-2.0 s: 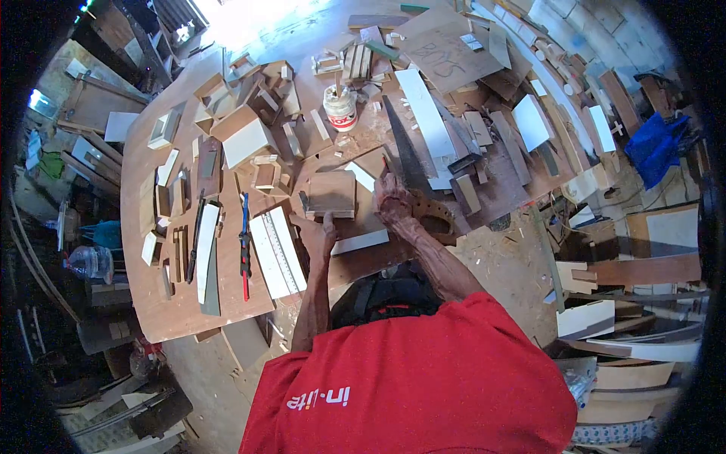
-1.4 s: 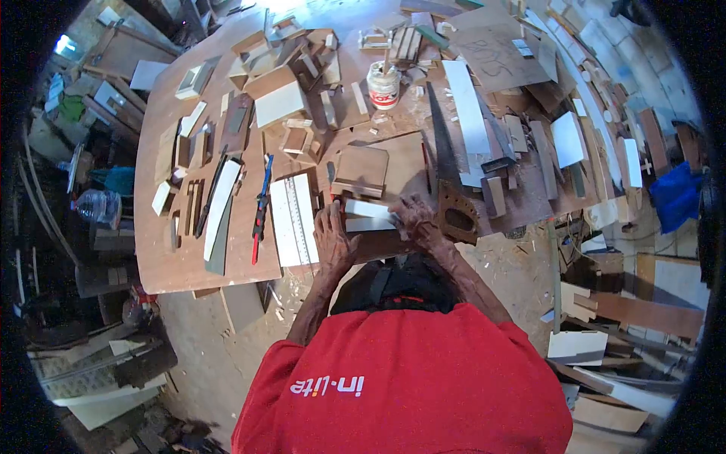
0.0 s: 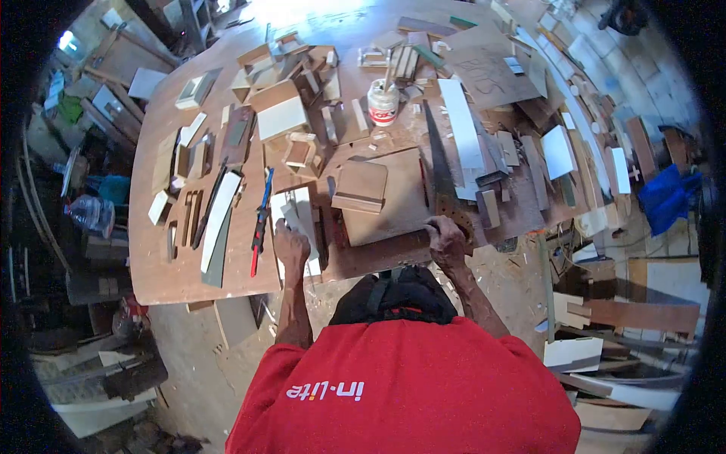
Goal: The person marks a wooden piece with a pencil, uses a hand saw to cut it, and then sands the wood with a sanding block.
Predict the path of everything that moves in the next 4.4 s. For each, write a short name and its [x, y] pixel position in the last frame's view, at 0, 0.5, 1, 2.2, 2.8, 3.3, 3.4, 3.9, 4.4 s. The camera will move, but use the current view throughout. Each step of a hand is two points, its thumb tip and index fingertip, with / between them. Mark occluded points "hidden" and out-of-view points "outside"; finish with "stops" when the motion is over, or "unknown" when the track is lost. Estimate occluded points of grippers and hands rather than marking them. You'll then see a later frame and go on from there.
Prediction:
hand saw with wooden handle: [444, 187] [445, 188] [466, 196] [521, 191] [524, 192] [527, 190] [526, 190] [532, 195] [534, 186]
long white board: [461, 131] [461, 131] [461, 131] [456, 132] [463, 103] [478, 93] [476, 95] [487, 145] [496, 145]
left hand: [297, 230]/[289, 223] [294, 236]/[284, 223] [408, 201]/[403, 185] [458, 142]/[458, 140] [460, 121]/[456, 119] [471, 106]/[467, 106] [469, 108]/[466, 107] [478, 145]/[475, 144] [468, 159]/[465, 146]
right hand: [429, 227]/[431, 222] [440, 250]/[447, 221] [470, 227]/[482, 208] [541, 230]/[539, 225] [545, 234]/[541, 231] [548, 231]/[545, 237] [548, 230]/[544, 237] [551, 243]/[546, 254] [551, 228]/[546, 237]

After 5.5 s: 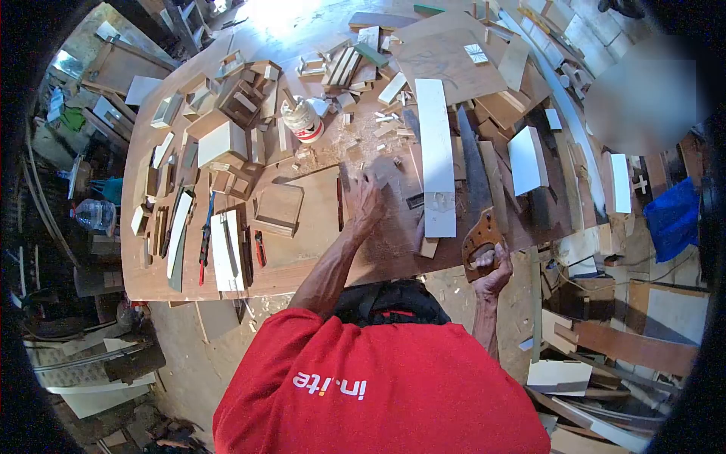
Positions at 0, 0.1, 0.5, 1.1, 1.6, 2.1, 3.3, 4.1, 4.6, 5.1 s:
hand saw with wooden handle: [479, 195] [478, 195] [472, 191] [467, 198] [467, 215] stops
left hand: [376, 189]/[371, 173] [382, 188]/[378, 174] [403, 178]/[394, 161] [395, 189]/[392, 176] [340, 195]/[337, 198] [312, 231]/[313, 220] [357, 227]/[358, 212] [402, 200]/[401, 188] [400, 206]/[397, 199] [398, 205]/[394, 201]
right hand: [501, 246]/[494, 255] [501, 246]/[494, 255] [497, 243]/[491, 252] [491, 236]/[485, 238] [483, 237]/[491, 238] [357, 229]/[362, 230] [430, 226]/[437, 238] [515, 86]/[522, 86] [512, 77]/[520, 82] [536, 74]/[536, 76]

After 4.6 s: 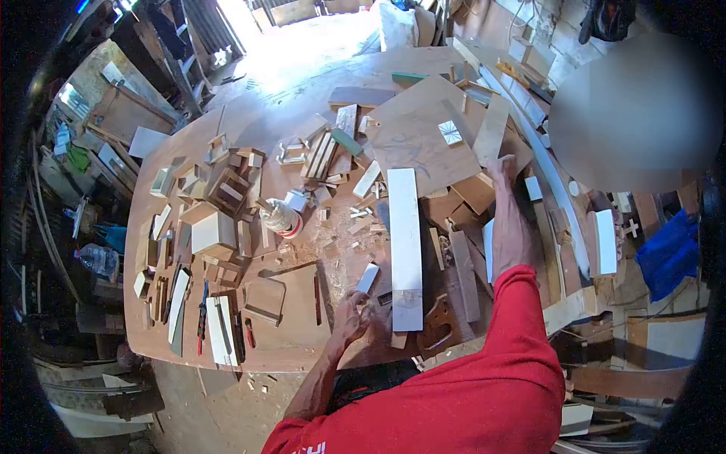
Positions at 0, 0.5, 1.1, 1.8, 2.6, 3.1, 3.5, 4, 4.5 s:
thin brown fibreboard panel: hidden hidden [349, 230] [302, 289] [338, 329] [333, 336] [324, 351] [330, 335] [352, 321]
pale wooden plank: [491, 131] [504, 124] hidden hidden hidden hidden hidden hidden hidden
left hand: [370, 306]/[368, 298] [367, 306]/[364, 302] [329, 235]/[314, 216] [307, 330]/[298, 293] [336, 343]/[328, 315] [331, 350]/[325, 320] [319, 356]/[316, 344] [330, 334]/[319, 323] [347, 319]/[340, 308]
right hand: [487, 154]/[496, 157] [510, 151]/[512, 151] [396, 315]/[396, 304] [343, 353]/[343, 344] [427, 325]/[452, 312] [403, 328]/[413, 317] [387, 333]/[394, 322] [384, 329]/[398, 319] [421, 336]/[437, 325]

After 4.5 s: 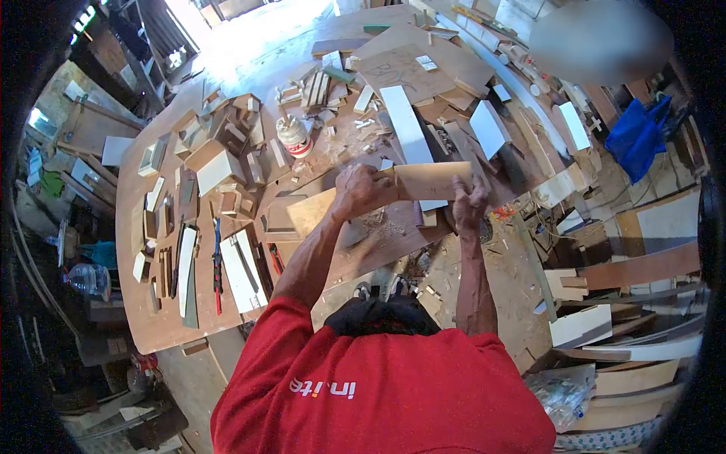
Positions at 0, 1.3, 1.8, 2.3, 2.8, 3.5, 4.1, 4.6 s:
thin brown fibreboard panel: [391, 185] [431, 172] [368, 187] [337, 216] [357, 216] [366, 222] [362, 221] [352, 202]
sanding block: [429, 217] [429, 217] [429, 217] [429, 217] [429, 217] [399, 215] [381, 208] [372, 200]
left hand: [387, 184]/[375, 181] [422, 160]/[421, 164] [378, 197]/[377, 190] [334, 199]/[351, 208] [350, 210]/[355, 209] [362, 213]/[363, 202] [354, 209]/[352, 196] [343, 195]/[349, 186]
right hand: [458, 176]/[466, 171] [439, 197]/[453, 196] [385, 218]/[389, 214] [336, 251]/[345, 227] [410, 224]/[433, 218] [393, 233]/[398, 216] [381, 224]/[384, 206] [377, 218]/[377, 203]

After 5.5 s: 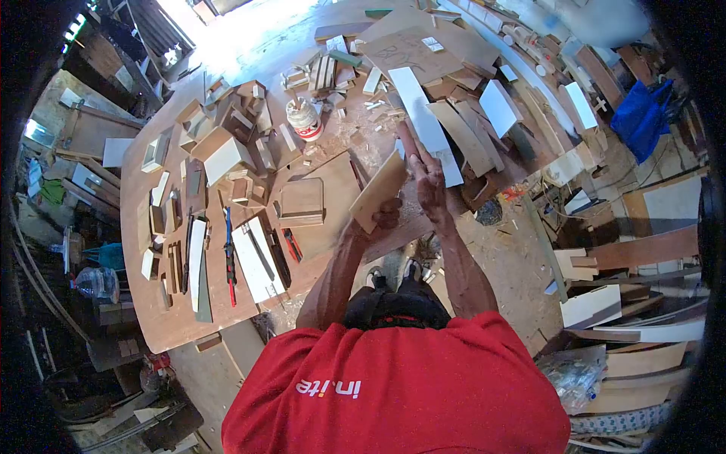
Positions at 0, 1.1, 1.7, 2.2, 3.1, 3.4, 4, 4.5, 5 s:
thin brown fibreboard panel: [378, 191] [378, 193] [356, 191] [355, 190] [363, 187] [379, 207] [372, 213] [368, 205] [370, 205]
sanding block: [413, 148] [393, 182] [375, 189] [375, 190] [412, 176] [407, 164] [408, 180] stops
left hand: [393, 202]/[399, 205] [360, 170]/[385, 168] [332, 165]/[356, 158] [332, 159]/[350, 155] [361, 179]/[364, 168] [383, 203]/[386, 189] [372, 198]/[370, 194] [362, 189]/[365, 184] [365, 190]/[370, 191]
right hand: [416, 155]/[413, 137] [385, 188]/[390, 169] [381, 205]/[382, 184] [388, 205]/[390, 184] [418, 197]/[419, 174] [413, 185]/[408, 165] [412, 193]/[417, 178] [378, 208]/[379, 208] [380, 210]/[378, 204]

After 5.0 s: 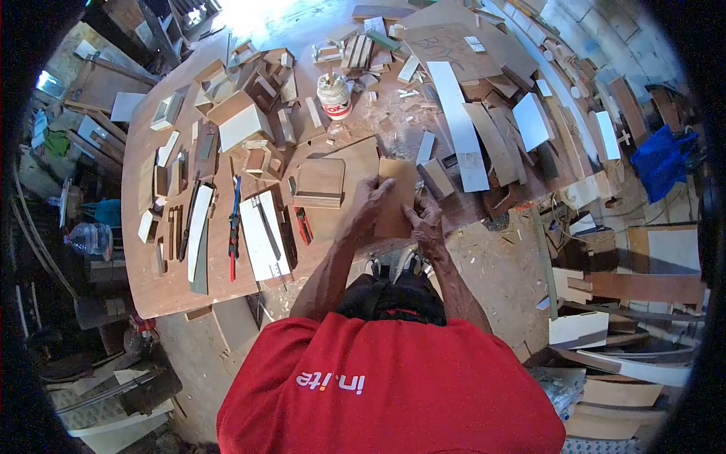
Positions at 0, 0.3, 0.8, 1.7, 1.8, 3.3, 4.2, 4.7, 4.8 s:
thin brown fibreboard panel: [395, 197] [404, 190] [362, 176] [325, 164] stops
left hand: [393, 182]/[396, 183] [393, 195]/[395, 197] [348, 190]/[352, 192] [316, 178]/[316, 178] [317, 179]/[316, 178] [320, 181]/[306, 180] [341, 187]/[314, 165] stops
right hand: [405, 205]/[403, 198] [410, 198]/[409, 195] [376, 184]/[373, 182] [363, 200]/[362, 198] [364, 201]/[363, 197] [365, 202]/[364, 198] [367, 201]/[364, 199] [370, 198]/[370, 196] [391, 178]/[391, 176]

